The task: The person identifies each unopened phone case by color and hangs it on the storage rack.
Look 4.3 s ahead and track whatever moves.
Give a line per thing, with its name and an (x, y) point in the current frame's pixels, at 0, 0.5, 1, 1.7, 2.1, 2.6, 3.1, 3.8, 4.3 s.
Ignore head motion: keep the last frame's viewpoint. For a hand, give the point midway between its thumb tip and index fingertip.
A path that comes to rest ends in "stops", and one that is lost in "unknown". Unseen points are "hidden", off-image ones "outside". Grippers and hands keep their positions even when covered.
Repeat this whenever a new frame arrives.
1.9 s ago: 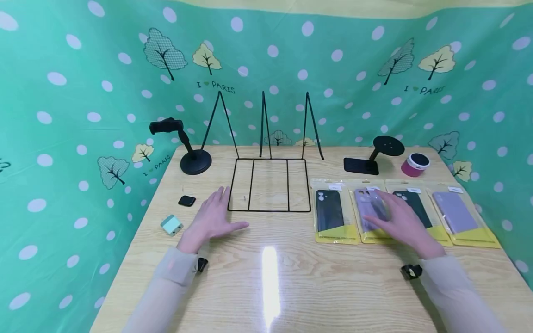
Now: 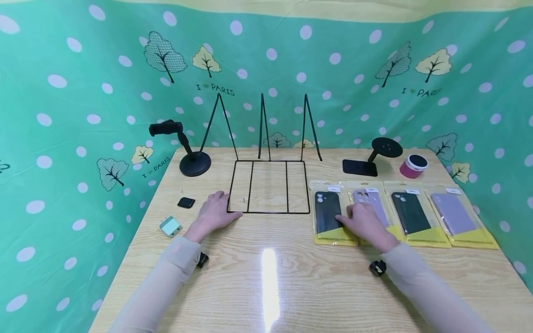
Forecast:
black phone case in yellow package: (331, 213) (331, 213) (331, 213) (330, 212) (329, 212) (330, 210) (325, 207) (302, 208) (289, 211)
right hand: (342, 221) (338, 221) (338, 222) (337, 213) (338, 211) (340, 207) (336, 204) (317, 206) (304, 210)

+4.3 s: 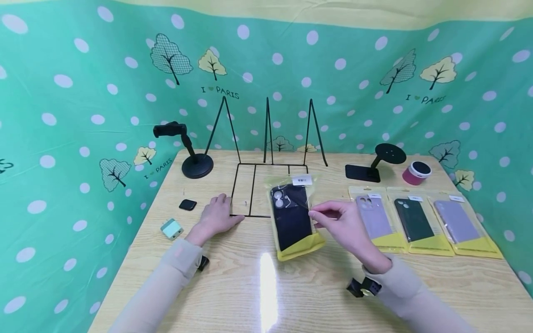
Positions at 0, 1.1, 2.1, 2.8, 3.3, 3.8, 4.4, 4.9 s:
black phone case in yellow package: (293, 216) (269, 208) (268, 180) (267, 156) (269, 143) (269, 136) stops
right hand: (308, 214) (285, 204) (281, 180) (278, 155) (279, 142) (278, 136) stops

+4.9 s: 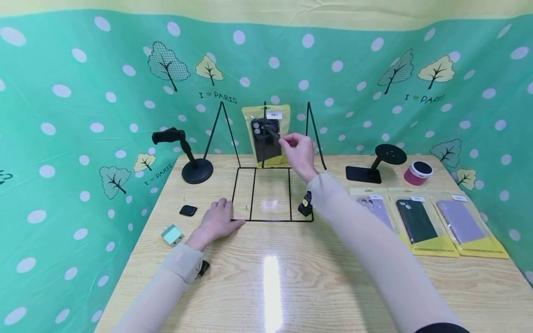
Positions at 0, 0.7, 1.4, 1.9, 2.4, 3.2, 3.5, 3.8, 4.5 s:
right hand: (277, 139) (282, 146) (307, 169) (323, 181) (356, 190) (386, 210) (383, 212) (381, 216) (380, 219)

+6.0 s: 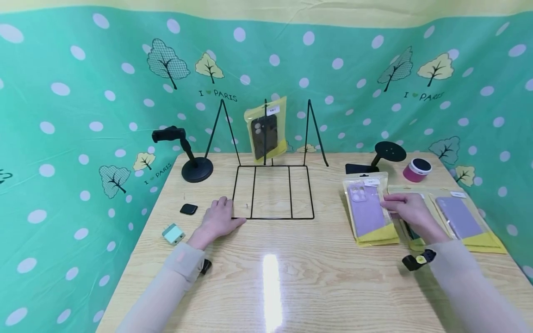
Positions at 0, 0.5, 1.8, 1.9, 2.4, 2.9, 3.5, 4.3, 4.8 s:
purple phone case in yellow package: (367, 208) (359, 205) (334, 208) (333, 207) (330, 205) (326, 193) (321, 172) (314, 146) (311, 139)
right hand: (382, 200) (377, 195) (356, 199) (355, 198) (349, 194) (345, 184) (338, 164) (328, 141) (325, 132)

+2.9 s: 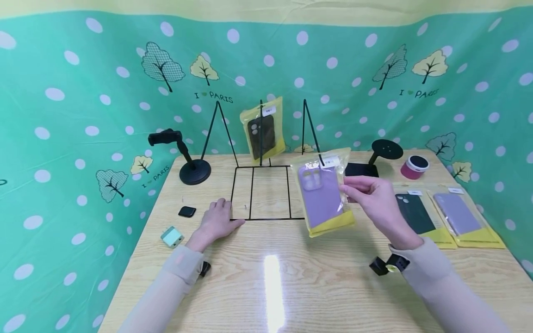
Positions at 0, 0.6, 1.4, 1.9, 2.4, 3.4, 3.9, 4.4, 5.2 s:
purple phone case in yellow package: (322, 192) (317, 172) (310, 146) (307, 139) (305, 136) stops
right hand: (341, 183) (334, 164) (324, 140) (321, 132) (318, 130) (328, 136) (339, 151) (353, 170) (393, 189)

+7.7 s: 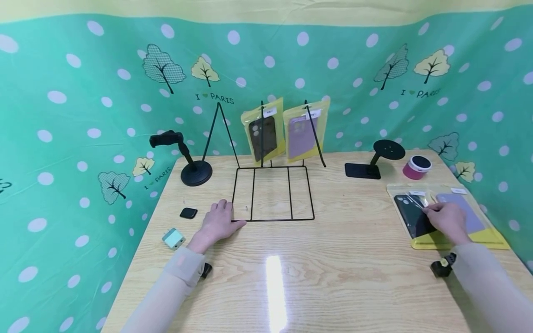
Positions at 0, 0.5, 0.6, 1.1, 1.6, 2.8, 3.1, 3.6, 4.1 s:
dark green phone case in yellow package: (416, 216) (413, 211) (412, 210) (399, 205) (373, 207) (310, 218) (298, 219) (283, 215) (276, 206)

